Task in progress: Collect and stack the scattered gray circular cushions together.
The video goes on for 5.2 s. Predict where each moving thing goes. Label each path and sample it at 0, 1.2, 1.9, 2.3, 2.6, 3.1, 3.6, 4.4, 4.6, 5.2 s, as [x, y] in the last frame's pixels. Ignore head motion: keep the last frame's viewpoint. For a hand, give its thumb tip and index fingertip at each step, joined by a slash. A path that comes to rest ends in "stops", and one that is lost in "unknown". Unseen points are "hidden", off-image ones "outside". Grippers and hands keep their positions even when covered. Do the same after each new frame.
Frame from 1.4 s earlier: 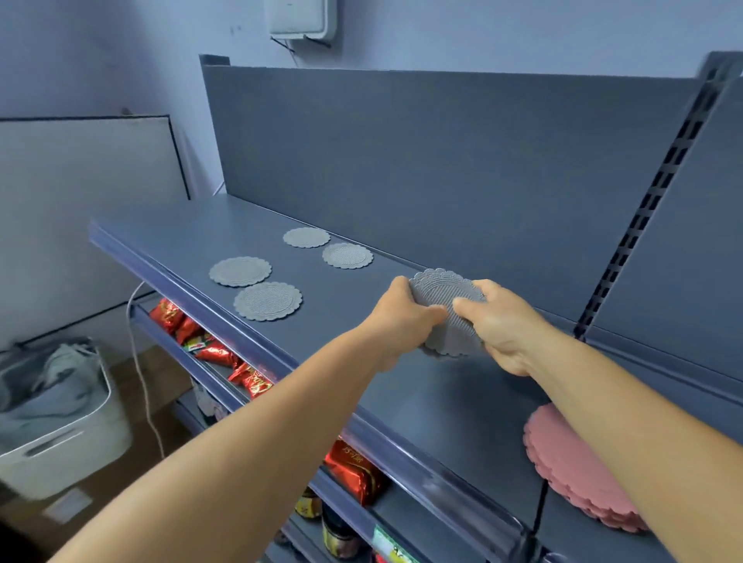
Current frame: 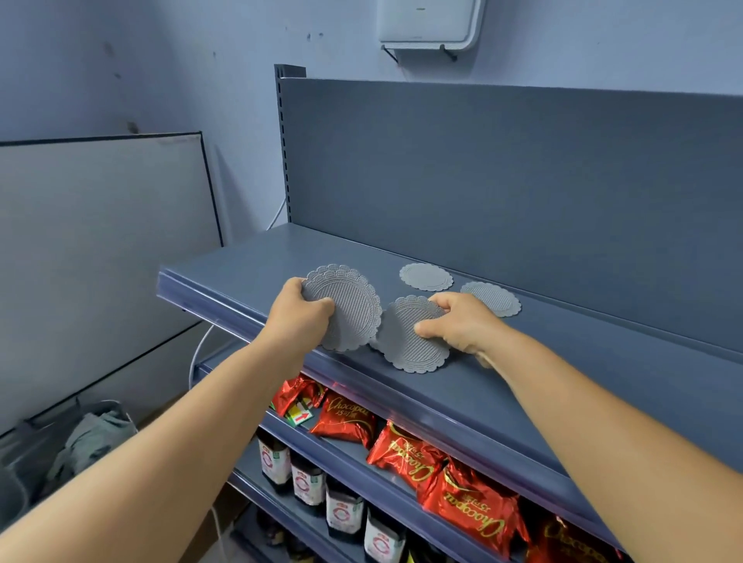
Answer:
stack of gray scalloped coasters: [341, 306] [401, 289] [373, 272] [389, 269] [403, 271] [449, 279] [628, 354] outside outside hidden
gray scalloped coaster: [425, 276] [425, 276] [421, 282] [456, 283] [473, 297] [502, 294] hidden hidden hidden hidden
left hand: [329, 294]/[321, 286] [390, 283]/[382, 276] [364, 266]/[362, 259] [382, 262]/[381, 256] [396, 263]/[396, 255] [440, 271]/[445, 263] [610, 338]/[617, 334] outside outside unknown
right hand: [414, 329]/[411, 315] [420, 261]/[415, 259] [413, 283]/[436, 262] [464, 278]/[472, 281] [475, 297]/[492, 292] [505, 287]/[503, 268] [717, 331]/[655, 344] outside unknown

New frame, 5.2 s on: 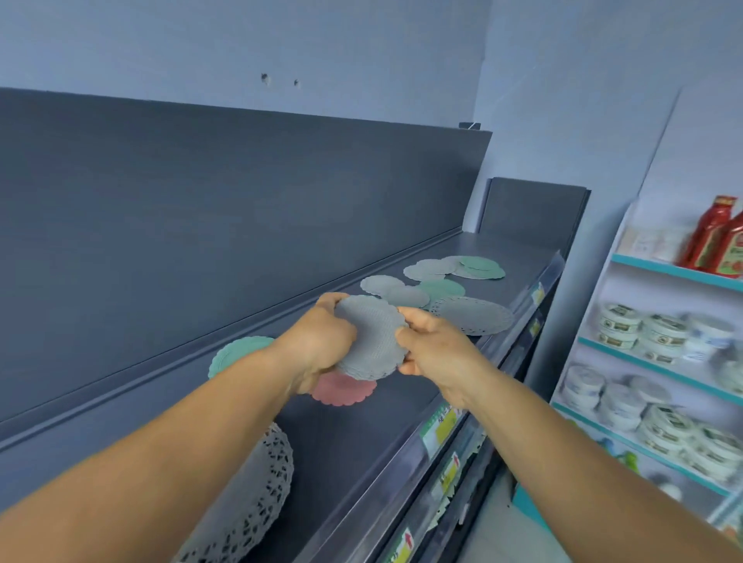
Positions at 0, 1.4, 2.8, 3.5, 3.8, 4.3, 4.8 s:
stack of gray scalloped coasters: [368, 337] [346, 301] [384, 275] [373, 277] [370, 278] [394, 267] [413, 262]
left hand: [341, 336]/[359, 302] [349, 294]/[335, 281] [390, 265]/[375, 261] [383, 270]/[377, 264] [382, 271]/[374, 266] [406, 264]/[396, 256] [418, 253]/[406, 247]
right hand: [399, 332]/[381, 312] [390, 279]/[385, 269] [444, 261]/[430, 254] [426, 259]/[417, 252] [427, 269]/[418, 257] [425, 242]/[416, 253] [438, 254]/[427, 246]

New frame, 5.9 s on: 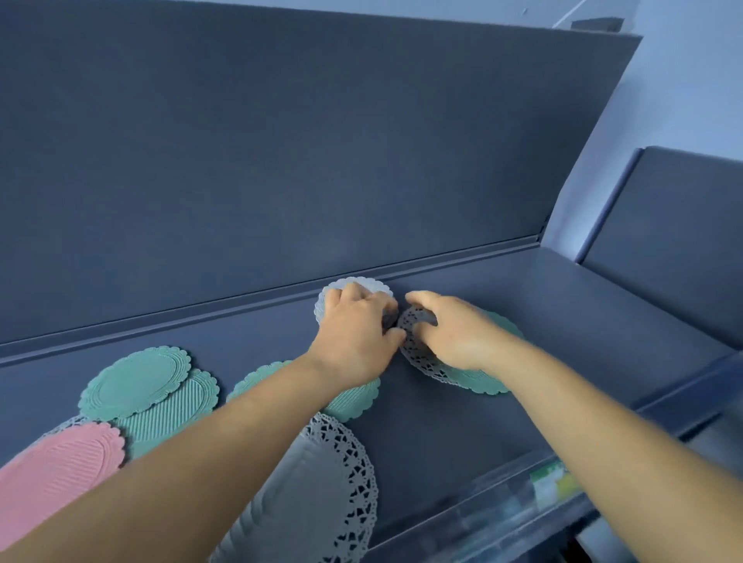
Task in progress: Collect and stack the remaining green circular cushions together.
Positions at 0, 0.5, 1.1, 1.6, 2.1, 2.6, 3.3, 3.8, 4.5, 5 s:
bunch of green scalloped coasters: [488, 354] [505, 360] [529, 347] [308, 360] [86, 413] [110, 413] [43, 386] outside outside outside
green scalloped coaster: [262, 381] [262, 381] [262, 381] [262, 381] [262, 381] [315, 373] [262, 298] hidden hidden hidden
green scalloped coaster: [354, 400] [354, 400] [354, 400] [354, 400] [354, 400] [341, 416] [257, 373] [31, 462] outside outside
green scalloped coaster: [135, 382] [135, 382] [135, 382] [135, 382] [135, 382] [135, 382] hidden hidden [170, 348] [214, 378]
green scalloped coaster: [172, 413] [172, 413] [172, 413] [172, 413] [172, 413] [172, 413] [172, 413] [172, 413] [172, 413] [179, 428]
left hand: [400, 324]/[396, 303] [487, 372]/[434, 352] [459, 328]/[458, 319] [309, 323]/[309, 313] [179, 356]/[181, 346] [189, 359]/[195, 352] [155, 337]/[164, 326] [5, 379]/[7, 384] outside outside
right hand: [417, 321]/[406, 293] [486, 340]/[497, 309] [514, 322]/[505, 306] [366, 319]/[359, 304] [282, 400]/[285, 348] [334, 385]/[357, 370] [292, 302]/[287, 282] [141, 328]/[120, 330] [132, 383]/[138, 358] [184, 418]/[210, 389]

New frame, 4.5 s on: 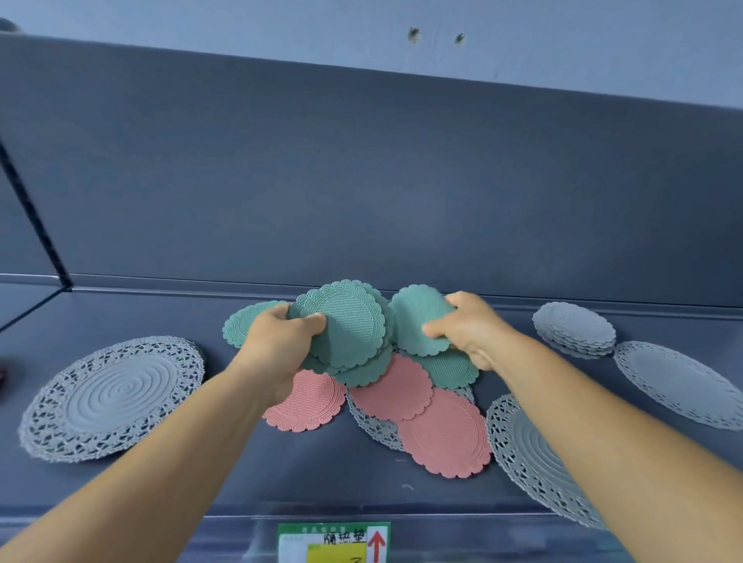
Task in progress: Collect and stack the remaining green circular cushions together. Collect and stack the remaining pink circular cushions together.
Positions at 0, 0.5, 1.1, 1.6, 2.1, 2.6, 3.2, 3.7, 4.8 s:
bunch of green scalloped coasters: [342, 327] [344, 339] [319, 327] [292, 325] [256, 298] [276, 314] [267, 319] stops
green scalloped coaster: [367, 369] [367, 385] [351, 367] hidden hidden hidden hidden hidden hidden
green scalloped coaster: [420, 319] [450, 351] [408, 301] hidden hidden hidden hidden hidden hidden
green scalloped coaster: [449, 368] [456, 377] [387, 322] hidden hidden hidden hidden hidden hidden
pink scalloped coaster: [305, 400] [305, 400] [305, 400] [305, 400] [305, 400] [305, 400] [317, 395] [301, 391] [365, 365]
pink scalloped coaster: [395, 388] [395, 388] [395, 388] [395, 388] [395, 388] [388, 384] [379, 379] [393, 380] [386, 351]
left hand: [324, 317]/[319, 318] [327, 327]/[324, 326] [301, 325]/[299, 322] [261, 308]/[263, 313] [232, 295]/[225, 272] [261, 306]/[253, 294] [314, 407]/[318, 374] [312, 358]/[309, 356] [348, 338]/[349, 336]
right hand: [425, 335]/[428, 319] [461, 370]/[469, 356] [410, 299]/[409, 280] [292, 312]/[299, 289] [286, 318]/[273, 302] [290, 330]/[297, 316] [377, 386]/[378, 352] [398, 391]/[414, 343] [458, 387]/[449, 382]

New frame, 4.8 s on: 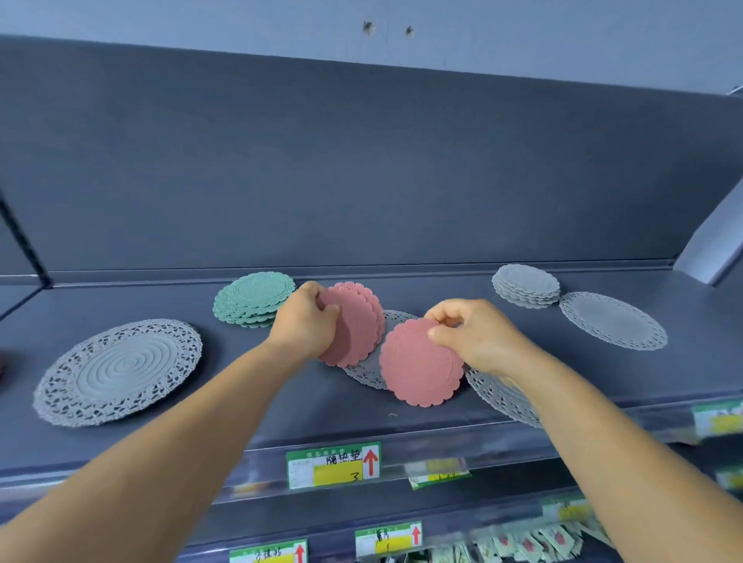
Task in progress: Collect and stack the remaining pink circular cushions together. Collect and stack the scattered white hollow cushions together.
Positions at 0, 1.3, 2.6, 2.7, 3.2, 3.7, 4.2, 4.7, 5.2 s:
pink scalloped coaster: [348, 324] outside outside stops
gray-white lace-edged round mat: [378, 354] [378, 354] [378, 354] [378, 354] [396, 348] [415, 320] [496, 314] [575, 344] [567, 352]
gray-white lace-edged round mat: [506, 395] [506, 395] [506, 395] [506, 395] [506, 395] [519, 382] [575, 360] [646, 352] [632, 358]
gray-white lace-edged round mat: [613, 320] [613, 320] [613, 320] [613, 320] [613, 320] [613, 320] [613, 320] [613, 320] [598, 319]
left hand: [332, 303]/[332, 302] outside [288, 371]/[292, 346] [325, 369]/[323, 347] [392, 358]/[357, 311] [370, 292]/[383, 287] [441, 291]/[463, 287] [550, 328]/[540, 318] [545, 327]/[541, 323]
right hand: [429, 333]/[421, 329] outside [319, 360]/[323, 339] [356, 354]/[358, 331] [486, 366]/[461, 331] [517, 383]/[553, 350] [619, 337]/[611, 319] [632, 311]/[611, 300] [621, 325]/[639, 300]

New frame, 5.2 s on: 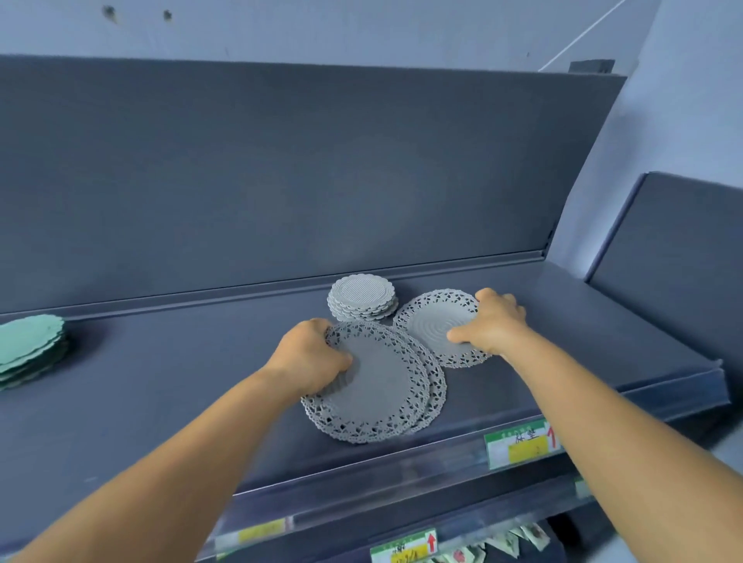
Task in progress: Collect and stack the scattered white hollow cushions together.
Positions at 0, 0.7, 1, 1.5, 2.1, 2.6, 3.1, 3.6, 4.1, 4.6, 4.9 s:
gray-white lace-edged round mat: [366, 382] [306, 366] [161, 398] outside hidden hidden hidden hidden hidden hidden hidden
gray-white lace-edged round mat: [432, 383] [345, 401] hidden hidden hidden hidden hidden hidden hidden hidden hidden
gray-white lace-edged round mat: [445, 327] [372, 316] [215, 384] outside outside outside outside outside outside outside outside
left hand: [346, 354]/[345, 348] [245, 361]/[260, 343] [55, 421]/[78, 395] outside outside outside outside outside outside outside outside
right hand: [454, 336]/[481, 304] [409, 300]/[405, 280] [232, 374]/[264, 337] outside outside outside outside outside outside outside outside

